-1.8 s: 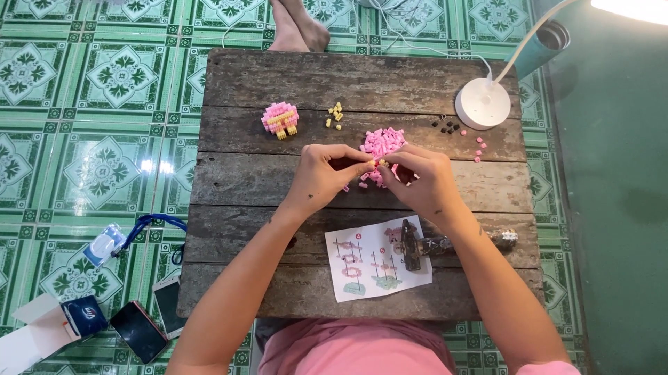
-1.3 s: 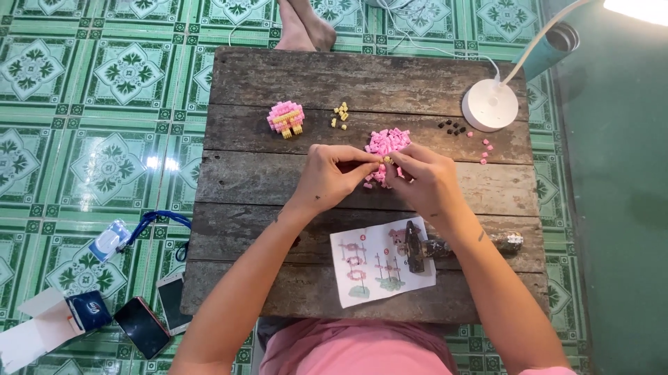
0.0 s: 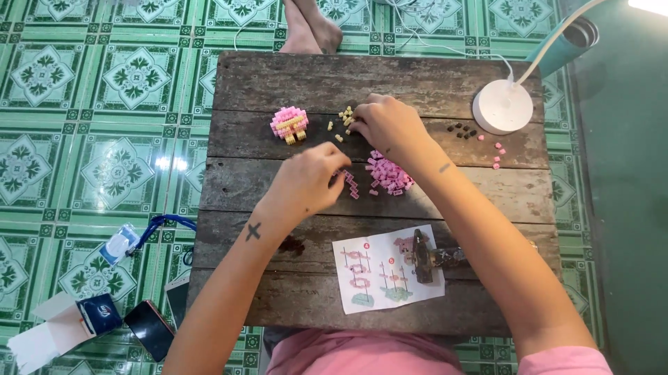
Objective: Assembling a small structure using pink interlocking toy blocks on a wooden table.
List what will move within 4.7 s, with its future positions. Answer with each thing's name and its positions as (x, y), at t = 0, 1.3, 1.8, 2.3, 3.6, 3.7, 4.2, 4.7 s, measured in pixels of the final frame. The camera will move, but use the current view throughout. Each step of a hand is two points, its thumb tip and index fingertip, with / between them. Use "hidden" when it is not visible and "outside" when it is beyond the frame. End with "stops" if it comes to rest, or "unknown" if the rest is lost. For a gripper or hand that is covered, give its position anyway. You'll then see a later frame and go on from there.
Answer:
left hand: (342, 176)/(347, 170) (382, 183)/(382, 172) (374, 181)/(381, 175) (381, 182)/(390, 172) (377, 176)/(383, 166) (381, 178)/(389, 168) stops
right hand: (357, 125)/(359, 119) (387, 180)/(385, 173) (387, 181)/(384, 173) (390, 181)/(390, 176) (391, 180)/(405, 160) (389, 180)/(395, 169) (395, 174)/(393, 164) (392, 172)/(391, 164)

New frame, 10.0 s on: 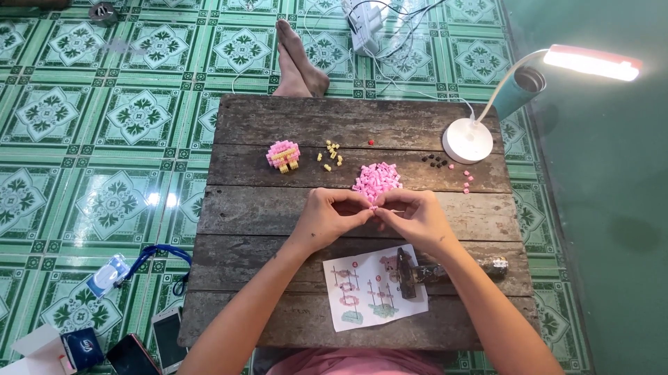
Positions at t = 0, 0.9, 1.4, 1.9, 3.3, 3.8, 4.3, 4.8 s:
small pink block piece: (373, 208) (371, 209) (371, 211) (372, 225) (337, 214) (366, 200) (372, 208) (375, 209)
left hand: (371, 215)/(373, 204) (368, 214)/(370, 204) (365, 214)/(371, 204) (368, 229)/(373, 222) (339, 213)/(338, 211) (362, 204)/(367, 193) (370, 209)/(373, 199) (370, 210)/(376, 202)
right hand: (376, 211)/(375, 206) (374, 212)/(370, 204) (374, 216)/(371, 209) (373, 232)/(374, 223) (378, 208)/(372, 204) (373, 206)/(368, 196) (374, 208)/(373, 206) (375, 213)/(380, 209)

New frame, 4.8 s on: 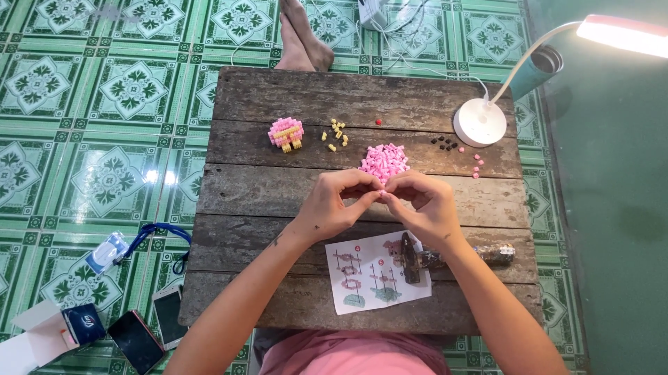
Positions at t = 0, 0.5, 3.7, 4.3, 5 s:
left hand: (378, 194)/(383, 186) (381, 194)/(385, 187) (361, 182)/(367, 169) (361, 182)/(368, 172) (375, 192)/(379, 180)
right hand: (382, 197)/(387, 193) (382, 194)/(385, 191) (359, 370)/(356, 360) (395, 189)/(392, 181) (381, 192)/(377, 190)

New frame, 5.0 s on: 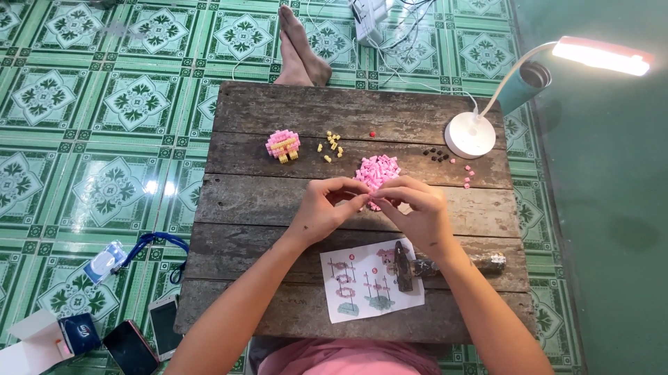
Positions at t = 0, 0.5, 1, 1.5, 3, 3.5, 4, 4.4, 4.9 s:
pink and yellow block figure: (283, 145) (283, 145) (283, 145) (283, 145) (283, 145) (283, 145) (283, 144) (285, 145) (330, 158)
left hand: (369, 200)/(373, 188) (369, 204)/(370, 195) (370, 198)/(374, 189) (370, 205)/(373, 196) (362, 218)/(365, 215) (323, 168)/(326, 168) (295, 163)/(283, 128) (292, 161)/(285, 129) (339, 184)/(323, 138)
right hand: (374, 200)/(371, 197) (376, 201)/(374, 198) (377, 196)/(374, 192) (377, 205)/(376, 200) (459, 203)/(466, 203) (432, 223)/(429, 212) (422, 205)/(416, 197) (454, 165)/(456, 159) (428, 177)/(425, 163)

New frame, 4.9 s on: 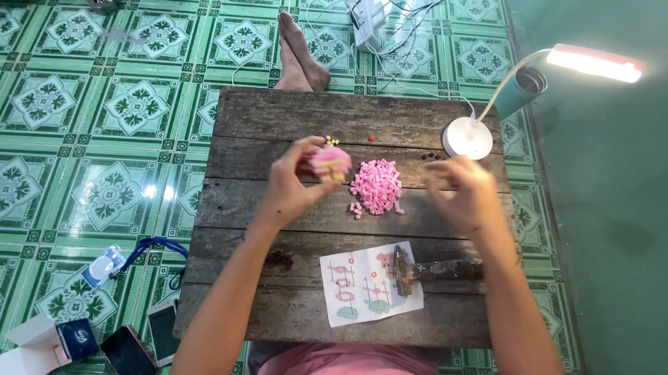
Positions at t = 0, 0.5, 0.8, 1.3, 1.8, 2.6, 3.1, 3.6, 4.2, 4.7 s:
pink and yellow block figure: (330, 164) (354, 185) (355, 194) (355, 199) (311, 162) (284, 153) stops
yellow block strip: hidden hidden hidden hidden (365, 200) (370, 190) (363, 193) (375, 185) (362, 196) (356, 190)
flat pink block section: hidden hidden hidden hidden (364, 209) (368, 197) (362, 199) (364, 189) (334, 183) (335, 192)
left hand: (339, 188)/(323, 143) (364, 201)/(358, 174) (361, 209)/(361, 183) (361, 218)/(363, 188) (318, 171)/(308, 153) (359, 200)/(359, 185) (362, 194)/(363, 184) (361, 205)/(366, 187) (349, 199)/(346, 195) (356, 194)/(342, 200)
right hand: (427, 182)/(424, 168) (370, 191)/(370, 175) (369, 202)/(366, 183) (371, 210)/(372, 193) (373, 204)/(374, 204) (375, 193)/(378, 193) (363, 198)/(363, 195) (372, 192)/(373, 185) (370, 195)/(370, 185) (370, 196)/(372, 191)

